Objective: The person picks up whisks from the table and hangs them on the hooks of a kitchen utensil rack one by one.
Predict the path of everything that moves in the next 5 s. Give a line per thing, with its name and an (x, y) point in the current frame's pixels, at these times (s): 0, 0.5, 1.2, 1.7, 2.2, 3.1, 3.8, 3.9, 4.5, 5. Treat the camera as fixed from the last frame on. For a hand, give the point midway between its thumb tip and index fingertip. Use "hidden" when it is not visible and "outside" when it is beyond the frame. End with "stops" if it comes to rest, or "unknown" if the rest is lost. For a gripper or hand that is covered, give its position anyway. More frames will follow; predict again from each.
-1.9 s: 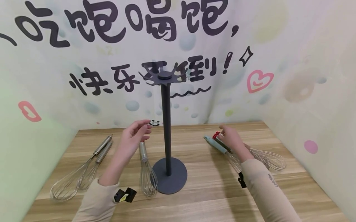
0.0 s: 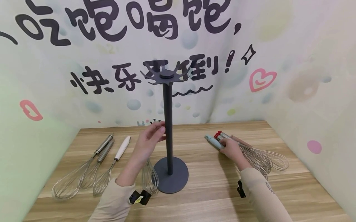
light blue-handled whisk: (222, 148) (222, 146) (222, 141) (221, 136) (219, 129) (214, 119) (208, 113) (207, 112) (206, 110) (206, 106)
right hand: (219, 147) (219, 144) (218, 139) (217, 132) (216, 124) (210, 112) (204, 106) (204, 105) (204, 101) (204, 98)

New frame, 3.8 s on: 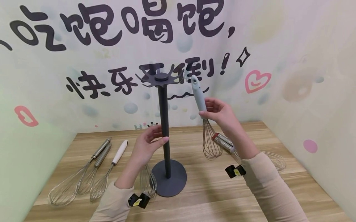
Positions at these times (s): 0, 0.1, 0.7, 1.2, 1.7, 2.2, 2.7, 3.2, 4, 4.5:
light blue-handled whisk: (204, 115) (203, 114) (202, 112) (200, 109) (200, 107) (202, 108) (203, 112) (203, 115) (200, 118) (196, 118)
right hand: (200, 108) (200, 107) (199, 103) (199, 100) (199, 97) (201, 97) (200, 102) (200, 105) (196, 107) (192, 108)

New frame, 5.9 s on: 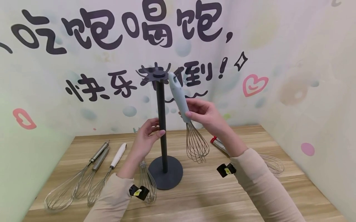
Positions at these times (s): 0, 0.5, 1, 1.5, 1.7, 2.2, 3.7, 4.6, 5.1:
light blue-handled whisk: (186, 118) (183, 118) (180, 119) (177, 118) (176, 119) (175, 119) stops
right hand: (182, 108) (182, 108) (180, 109) (178, 109) (178, 109) (177, 109) (204, 111) (221, 132) (226, 142)

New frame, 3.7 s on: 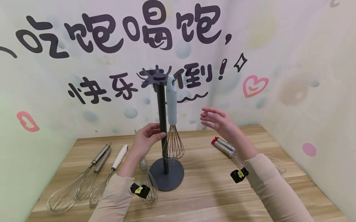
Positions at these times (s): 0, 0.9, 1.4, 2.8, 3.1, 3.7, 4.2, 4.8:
steel whisk with red cap: (230, 154) (230, 154) (230, 154) (226, 150) (225, 151) stops
left hand: (164, 130) (162, 126) (162, 120) stops
right hand: (204, 112) (222, 133) (226, 143) (226, 148) (226, 149) (225, 149) (223, 151) (222, 151)

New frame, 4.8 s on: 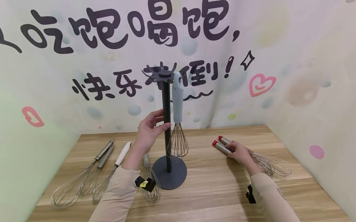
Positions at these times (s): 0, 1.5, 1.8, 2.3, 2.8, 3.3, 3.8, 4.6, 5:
steel whisk with red cap: (230, 154) (228, 150) (227, 145) (225, 138) (222, 132) (220, 127) (217, 123) (216, 120) (214, 116)
right hand: (226, 151) (223, 146) (222, 142) (220, 135) (219, 128) (218, 123) (215, 119) (213, 116) (212, 113)

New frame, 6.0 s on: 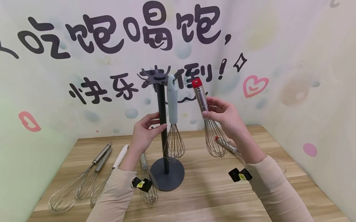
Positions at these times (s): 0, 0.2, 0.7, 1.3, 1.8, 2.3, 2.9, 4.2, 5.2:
steel whisk with red cap: (205, 111) (204, 109) (201, 104) (198, 103) (197, 103) (196, 103) (194, 103) (195, 103) (187, 108)
right hand: (203, 107) (202, 104) (199, 100) (198, 99) (196, 98) (194, 98) (191, 97) (192, 95) (185, 102)

